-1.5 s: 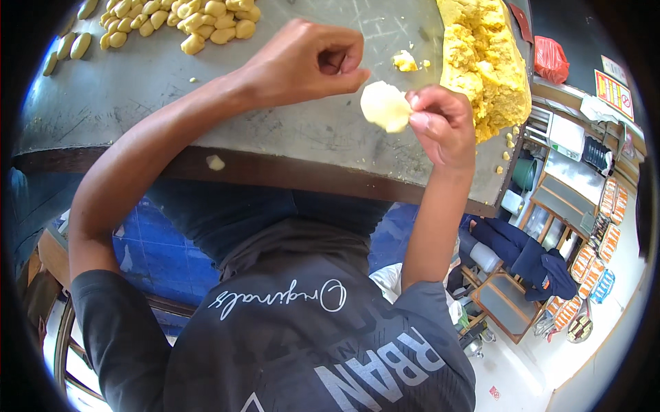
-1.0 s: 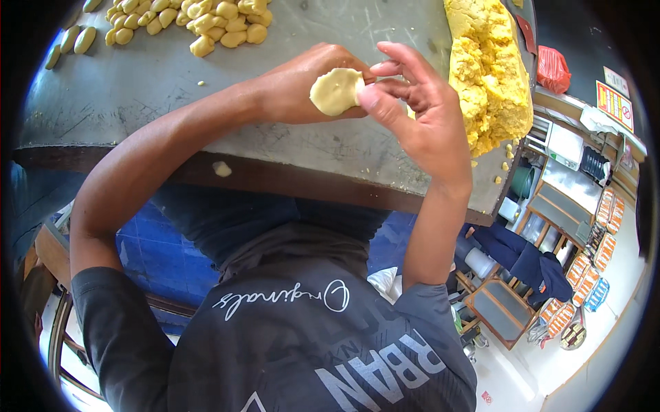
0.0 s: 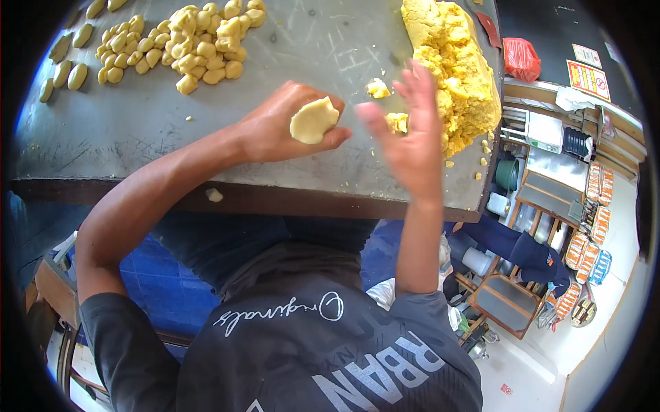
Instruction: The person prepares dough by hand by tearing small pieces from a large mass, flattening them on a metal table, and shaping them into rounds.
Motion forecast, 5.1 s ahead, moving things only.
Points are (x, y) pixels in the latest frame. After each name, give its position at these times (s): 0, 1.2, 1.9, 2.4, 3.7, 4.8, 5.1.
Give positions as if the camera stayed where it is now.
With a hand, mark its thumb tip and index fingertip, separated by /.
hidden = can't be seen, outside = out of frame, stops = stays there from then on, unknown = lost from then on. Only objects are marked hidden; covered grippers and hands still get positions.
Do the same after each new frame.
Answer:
flat pale dough wrapper: (313, 121) (315, 103) (314, 109) (313, 103) (315, 103) (311, 101) (310, 98)
ball of yellow filling: (397, 123) (396, 117) (362, 113) (364, 121) (357, 118) (341, 130) (354, 112)
left hand: (346, 137)/(330, 125) (346, 115)/(314, 111) (340, 120)/(322, 113) (344, 110)/(312, 108) (342, 112)/(313, 108) (334, 113)/(322, 105) (327, 114)/(320, 103)
right hand: (356, 113)/(401, 64) (397, 112)/(393, 102) (351, 125)/(364, 97) (349, 130)/(357, 97) (341, 126)/(363, 99) (331, 140)/(346, 112) (335, 129)/(359, 96)

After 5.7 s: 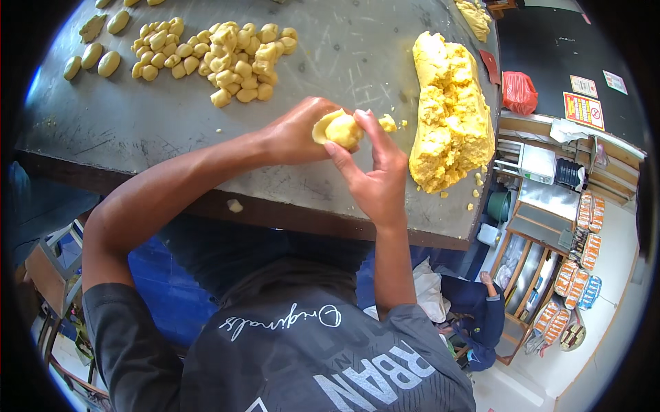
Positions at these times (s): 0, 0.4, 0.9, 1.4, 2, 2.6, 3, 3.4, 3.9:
ball of yellow filling: (343, 132) (336, 127) (338, 128) (333, 125) (339, 129) (336, 115) (334, 115) stops
left hand: (348, 141)/(342, 118) (349, 148)/(341, 133) (356, 152)/(347, 129) (346, 146)/(349, 127) (349, 150)/(342, 137) (357, 146)/(345, 121) (359, 147)/(342, 127) (352, 152)/(348, 139) (347, 154)/(343, 136)
right hand: (330, 149)/(351, 115) (322, 146)/(341, 117) (326, 148)/(350, 114) (338, 141)/(341, 129) (355, 145)/(356, 123) (390, 122)/(393, 115) (378, 129)/(401, 94) (331, 122)/(339, 84) (327, 125)/(328, 92)

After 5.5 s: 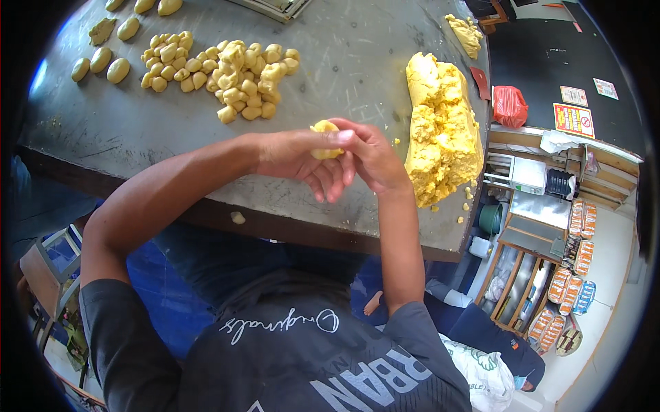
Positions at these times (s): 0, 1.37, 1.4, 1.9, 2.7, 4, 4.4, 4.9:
flat pale dough wrapper: (326, 140) (329, 163) (329, 163) (330, 164) (334, 159) (328, 155) (328, 153) (332, 144)
ball of yellow filling: (326, 131) (333, 159) (333, 159) (331, 162) (336, 157) (329, 153) (330, 151) (333, 144)
left hand: (352, 134)/(345, 181) (339, 182)/(347, 164) (340, 182)/(347, 164) (345, 179)/(349, 160) (345, 176)/(350, 153) (342, 171)/(344, 153) (341, 170)/(342, 153) (347, 163)/(348, 147)
right hand: (338, 135)/(319, 125) (326, 167)/(325, 135) (326, 166)/(326, 133) (335, 152)/(329, 129) (344, 156)/(337, 121) (337, 149)/(329, 128) (328, 149)/(329, 125) (351, 169)/(354, 126)

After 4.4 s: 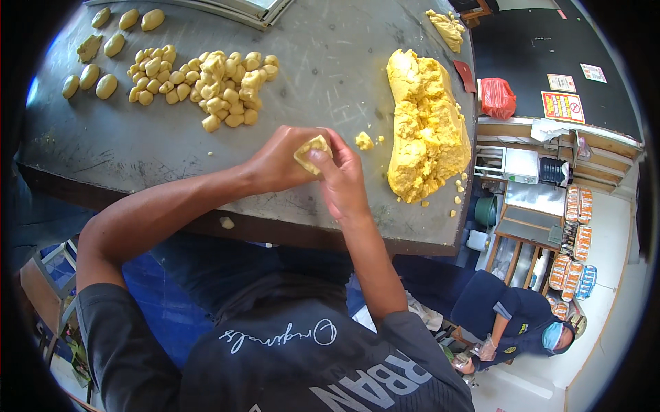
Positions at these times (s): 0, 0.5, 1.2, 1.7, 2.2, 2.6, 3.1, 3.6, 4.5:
left hand: (326, 170)/(326, 153) (330, 163)/(332, 148) (328, 173)/(325, 161) (332, 184)/(330, 172) (329, 182)/(327, 169) (325, 182)/(330, 162) (325, 169)/(323, 154) (320, 165)/(323, 150) (323, 175)/(321, 160)
right hand: (311, 151)/(312, 128) (335, 169)/(335, 127) (311, 156)/(320, 125) (334, 162)/(332, 128) (312, 164)/(322, 130) (326, 156)/(328, 129) (326, 157)/(330, 149) (305, 176)/(321, 150) (309, 149)/(331, 120)

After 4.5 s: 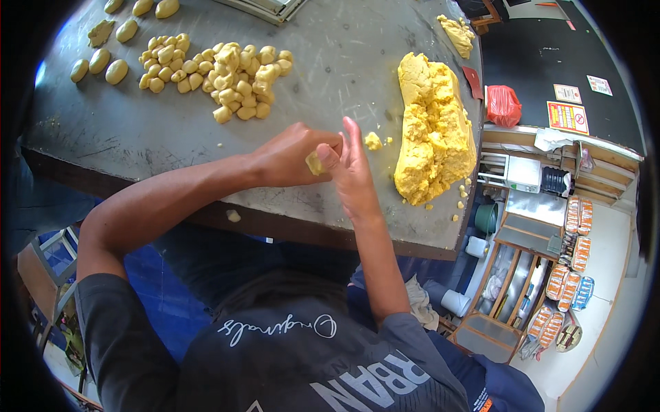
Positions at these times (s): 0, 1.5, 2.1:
flat pale dough wrapper: (317, 163) (325, 151) (329, 157)
right hand: (321, 145)/(343, 118) (328, 146)/(357, 115) (322, 157)/(355, 120)

